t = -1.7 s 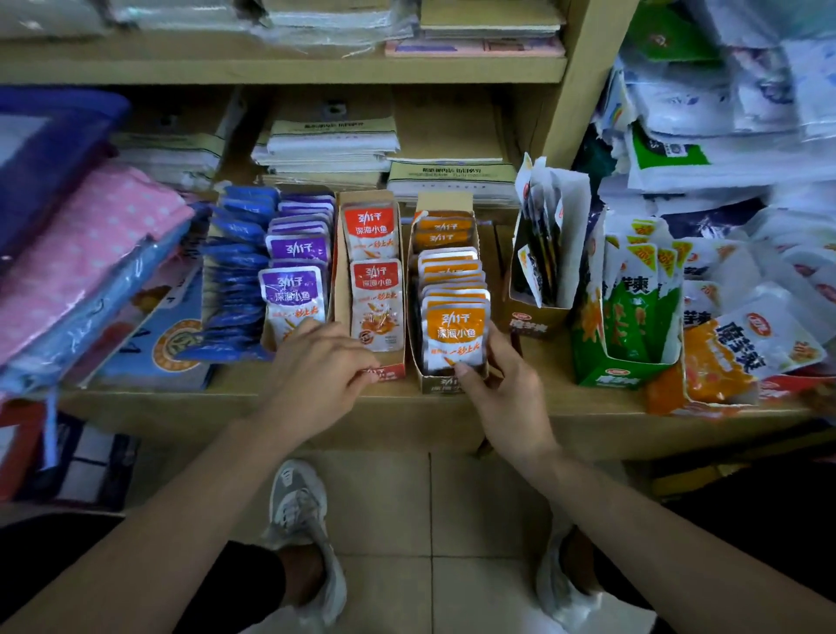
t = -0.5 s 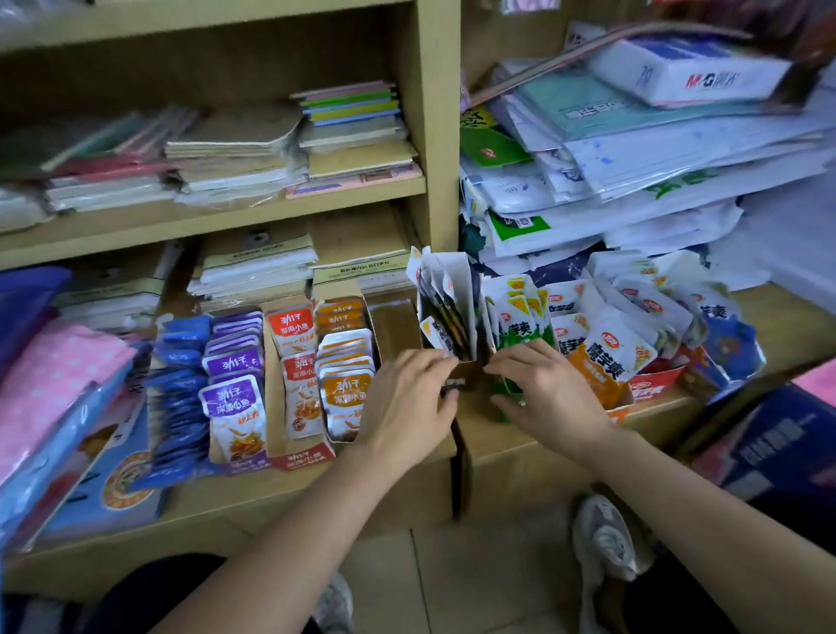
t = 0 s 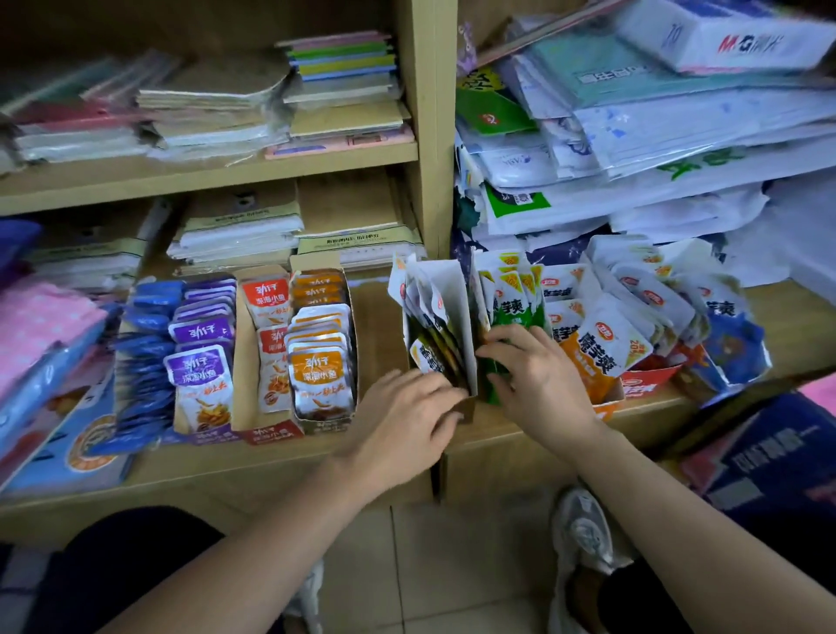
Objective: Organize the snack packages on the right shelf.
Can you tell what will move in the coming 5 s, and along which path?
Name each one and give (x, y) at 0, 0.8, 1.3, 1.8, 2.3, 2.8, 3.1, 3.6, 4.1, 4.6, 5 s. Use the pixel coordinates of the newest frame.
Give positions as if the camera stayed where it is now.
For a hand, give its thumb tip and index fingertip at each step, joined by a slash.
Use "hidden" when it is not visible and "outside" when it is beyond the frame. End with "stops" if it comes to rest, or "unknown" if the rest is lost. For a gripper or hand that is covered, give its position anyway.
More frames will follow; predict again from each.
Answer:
brown snack display box: (440, 346) (395, 337) stops
olive konjac snack packet: hidden (455, 291) (439, 277) hidden hidden hidden hidden hidden hidden hidden hidden
bunch of olive konjac snack packets: (431, 320) (431, 333) (438, 326) (439, 305) (431, 298) (420, 302) (412, 283) (419, 310) (421, 294) (426, 293) (418, 280)
olive konjac snack packet: hidden hidden hidden hidden (411, 365) (411, 365) (411, 365) (411, 365) (411, 365) (398, 302) (417, 308)
left hand: (457, 410)/(466, 393) (411, 309)/(414, 282) (434, 298)/(423, 295) (432, 276)/(427, 258) (434, 274)/(407, 241) (392, 272)/(393, 260) (388, 245)/(392, 228) (409, 288)/(410, 275) (406, 407)/(412, 369) (373, 291)/(373, 286) (405, 294)/(407, 286)
right hand: (499, 375)/(482, 352) (479, 281)/(484, 299) (459, 269)/(457, 278) (441, 290)/(445, 294) (454, 278)/(444, 278) (460, 271)/(452, 266) (467, 265)/(451, 252) (436, 300)/(436, 263) (438, 277)/(437, 258) (450, 278)/(450, 262) (425, 298)/(419, 288)

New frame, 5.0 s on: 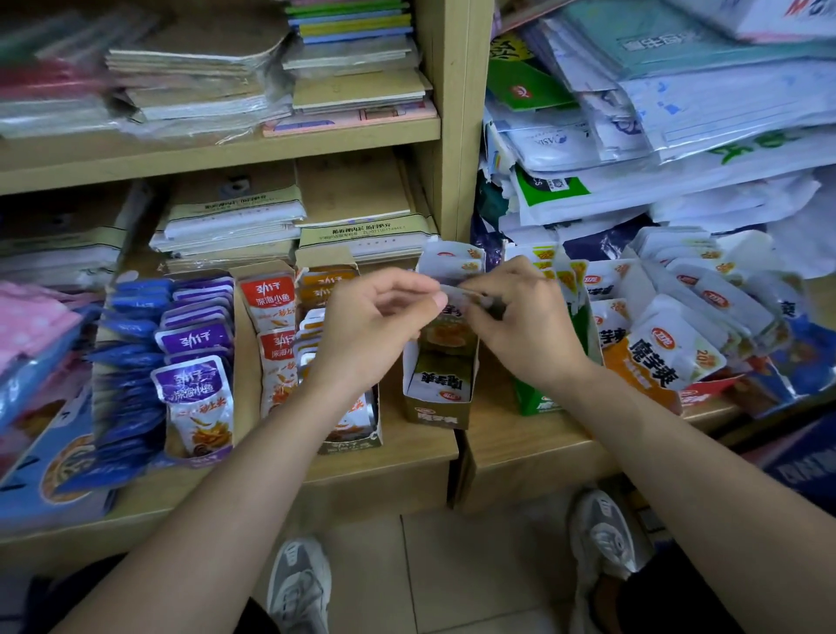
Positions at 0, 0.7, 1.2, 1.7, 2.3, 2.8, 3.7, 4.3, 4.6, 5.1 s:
brown snack display box: (441, 363) (441, 363) (441, 363) (441, 363) (441, 363) (441, 363) (441, 363) (458, 409) (458, 401) (466, 337)
bunch of olive konjac snack packets: (452, 281) (449, 289) (442, 312) (444, 318) (442, 321) (444, 323) (445, 347) (445, 273) stops
olive konjac snack packet: (440, 374) (440, 374) (456, 380) (445, 337) (445, 349) hidden hidden hidden hidden hidden
olive konjac snack packet: hidden hidden (456, 424) (456, 424) (468, 425) (444, 352) hidden hidden hidden hidden
left hand: (438, 298)/(440, 288) (437, 410)/(437, 405) (446, 388)/(438, 388) (472, 451)/(463, 423) (478, 455)/(472, 446) (433, 323)/(413, 319) (421, 295)/(427, 267) (415, 352)/(419, 325) (451, 442)/(450, 425) (475, 378)/(471, 350)
right hand: (458, 301)/(451, 290) (472, 297)/(470, 286) (481, 318)/(474, 308) (468, 316)/(481, 307) (470, 332)/(477, 322) (469, 340)/(473, 317) (474, 309)/(460, 263) (492, 436)/(482, 395) (506, 416)/(487, 392) (539, 418)/(541, 373)

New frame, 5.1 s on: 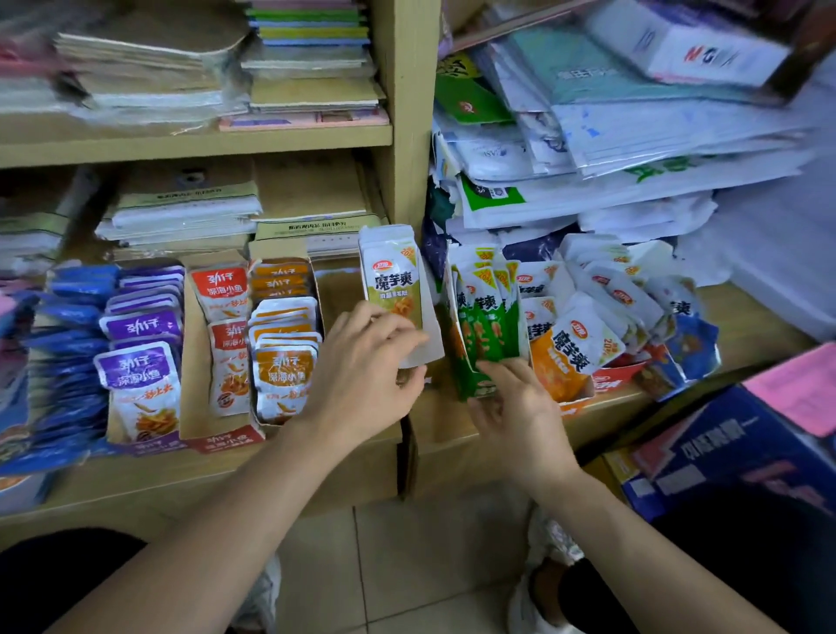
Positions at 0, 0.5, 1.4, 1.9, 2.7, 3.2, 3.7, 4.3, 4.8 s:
brown snack display box: (405, 320) (448, 300) stops
green snack display box: (487, 342) (480, 387) stops
green konjac snack packet: hidden hidden (503, 306) (493, 354) (492, 343) (517, 312) (497, 340) (502, 342) (475, 335)
bunch of green konjac snack packets: (486, 311) (502, 352) (503, 369) (495, 360) (497, 367) (491, 372) (475, 368) (477, 363) (481, 385)
left hand: (418, 363)/(416, 338) (469, 319)/(474, 276) (485, 334)/(486, 331) (499, 309)/(484, 305) (460, 332)/(457, 324) (448, 335)/(462, 326) (446, 323)/(461, 330) (484, 322)/(471, 326) (454, 361)/(477, 363)
right hand: (475, 400)/(479, 360) (523, 364)/(530, 361) (540, 294)/(538, 300) (503, 325)/(499, 291) (506, 318)/(508, 301) (549, 285)/(548, 289) (519, 307)/(521, 314) (515, 318)/(517, 331) (498, 312)/(489, 299)

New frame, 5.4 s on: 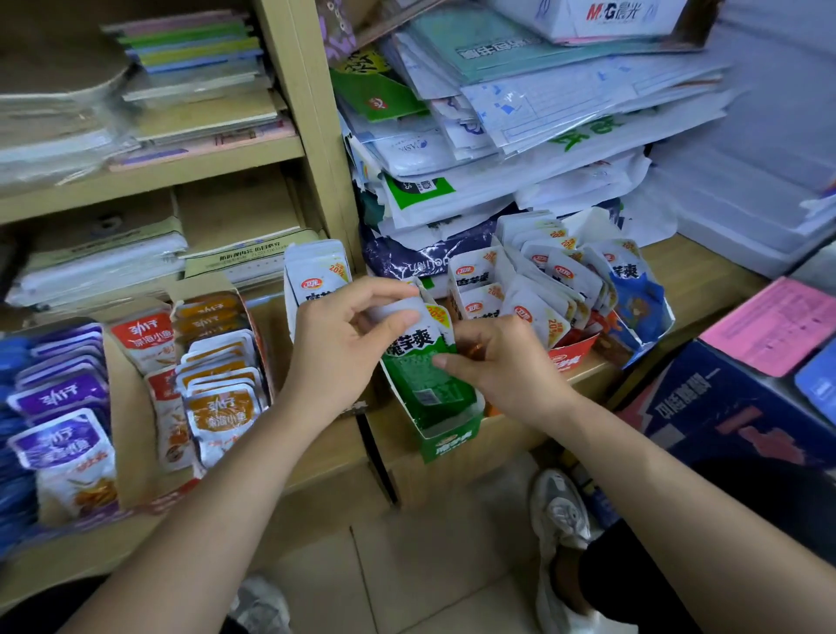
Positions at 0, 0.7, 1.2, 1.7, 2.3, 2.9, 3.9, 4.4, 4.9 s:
green snack display box: (434, 392) (434, 392) (434, 392) (434, 392) (434, 392) (430, 391) (423, 384) stops
green konjac snack packet: (430, 333) (448, 324) (501, 280) (443, 324) (424, 373) (424, 372) (411, 361) (411, 361) (403, 349)
bunch of green konjac snack packets: (425, 359) (396, 355) (406, 345) (425, 394) (406, 322) (410, 308) (400, 295) stops
left hand: (414, 314)/(416, 290) (341, 285)/(349, 287) (367, 298)/(360, 269) (339, 288)/(353, 269) (417, 361)/(398, 321) (414, 317)/(402, 316) (398, 331)/(389, 288) (410, 319)/(397, 293) (408, 292)/(405, 290)
right hand: (433, 357)/(441, 363) (468, 310)/(462, 331) (531, 262)/(524, 282) (466, 310)/(454, 314) (443, 415)/(449, 370) (439, 441)/(436, 381) (429, 446)/(428, 394) (425, 441)/(420, 390) (430, 433)/(421, 408)

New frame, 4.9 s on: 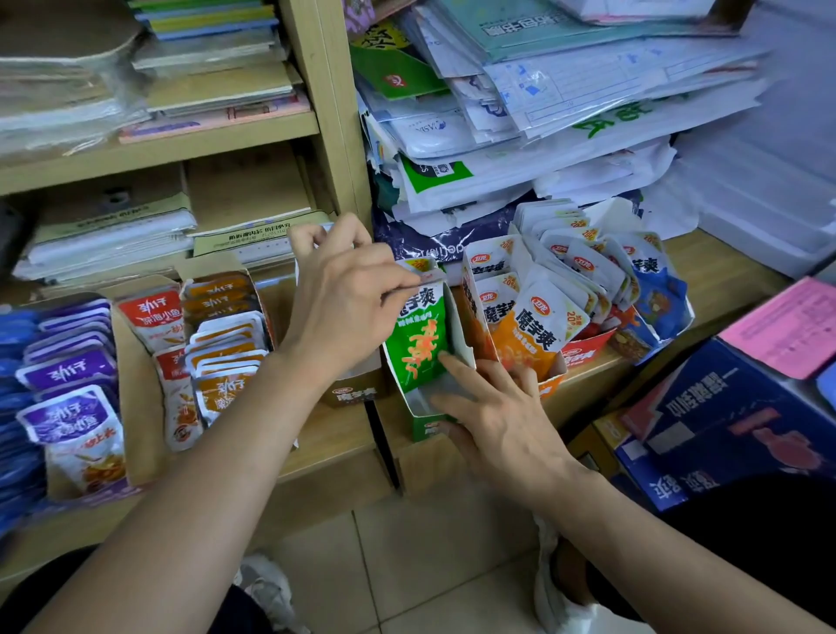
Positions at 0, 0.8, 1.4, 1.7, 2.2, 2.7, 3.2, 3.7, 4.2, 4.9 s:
green snack display box: (428, 373) (436, 354) (439, 379) (439, 387) stops
green konjac snack packet: (417, 337) (430, 334) (434, 343) (431, 348) (421, 336) (429, 353) (428, 354) (426, 354) (425, 354) (425, 364)
left hand: (424, 279)/(422, 276) (422, 297)/(415, 295) (414, 295)/(399, 289) (415, 291)/(405, 290) (416, 334)/(396, 291) (414, 342)/(392, 253) (386, 261)/(396, 262) (385, 267)/(394, 264) (391, 271)/(395, 274) (392, 313)/(398, 286)
right hand: (440, 423)/(431, 397) (441, 425)/(428, 398) (457, 451)/(454, 424) (444, 390)/(460, 298) (433, 367)/(453, 267) (445, 364)/(445, 264) (437, 356)/(432, 260) (435, 354)/(432, 266) (437, 355)/(431, 267) (439, 360)/(440, 273)

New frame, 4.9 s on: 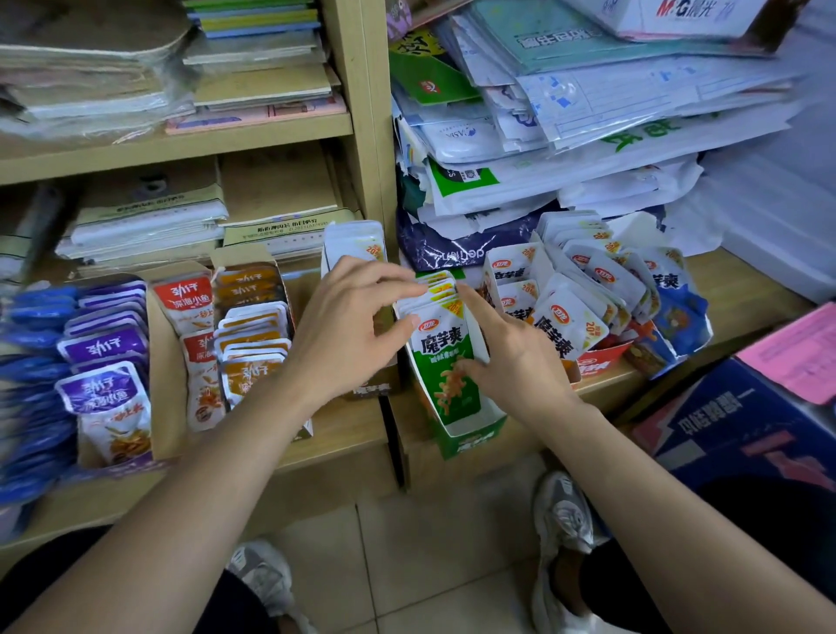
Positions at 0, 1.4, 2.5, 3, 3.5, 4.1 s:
brown snack display box: (359, 320) (359, 320) (369, 332) (369, 338) (369, 330) (369, 330)
green snack display box: (452, 386) (453, 370) (437, 347) (436, 342) (463, 324) (463, 324)
green konjac snack packet: (444, 363) (441, 327) stops
bunch of green konjac snack packets: (431, 298) (430, 269) stops
orange konjac snack packet: (559, 329) (559, 329) (559, 329) (559, 329) (560, 338) (542, 332)
left hand: (415, 312)/(422, 286) (448, 423)/(436, 376) (357, 387)/(371, 371) (385, 394)/(380, 368) (586, 345)/(547, 250) (568, 306)/(549, 284)
right hand: (456, 361)/(463, 276) (490, 472)/(475, 418) (472, 386)/(463, 377) (483, 379)/(474, 351) (609, 331)/(630, 319) (660, 291)/(672, 296)

